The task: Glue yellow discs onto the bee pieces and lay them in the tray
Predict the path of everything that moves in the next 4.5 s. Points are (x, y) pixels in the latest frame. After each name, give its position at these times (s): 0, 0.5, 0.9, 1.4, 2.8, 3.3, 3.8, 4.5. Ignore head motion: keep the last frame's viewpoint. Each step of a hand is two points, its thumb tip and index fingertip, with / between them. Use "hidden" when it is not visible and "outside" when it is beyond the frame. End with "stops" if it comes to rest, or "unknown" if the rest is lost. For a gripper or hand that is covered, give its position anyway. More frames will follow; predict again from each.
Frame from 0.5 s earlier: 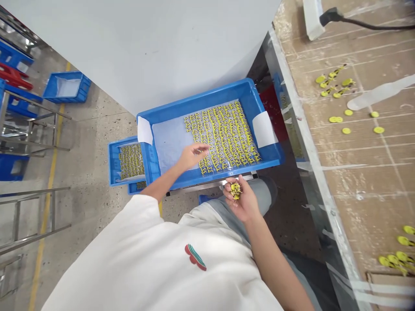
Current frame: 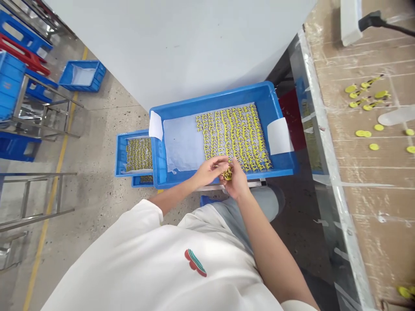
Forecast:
handful of yellow bee pieces: (228, 174) (192, 146) stops
yellow bee piece: hidden hidden hidden hidden hidden (192, 143) (196, 141) (199, 136)
left hand: (228, 163)/(230, 159) (194, 136)/(198, 139) (191, 134)/(189, 133) (190, 135)/(188, 134) (196, 133)/(197, 133) (191, 144)/(194, 144) (198, 142)/(196, 143) (201, 138)/(199, 135)
right hand: (234, 154)/(220, 165) (194, 149)/(196, 143) (219, 167)/(219, 164) (222, 167)/(221, 166) (220, 168)/(221, 169) stops

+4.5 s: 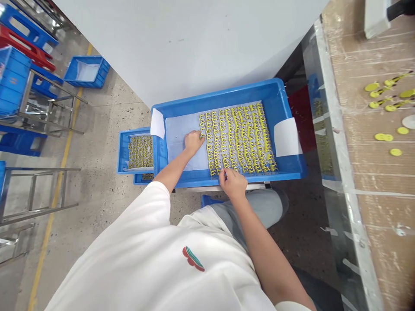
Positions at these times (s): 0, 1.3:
left hand: (203, 137)/(202, 134) (192, 150)/(196, 146)

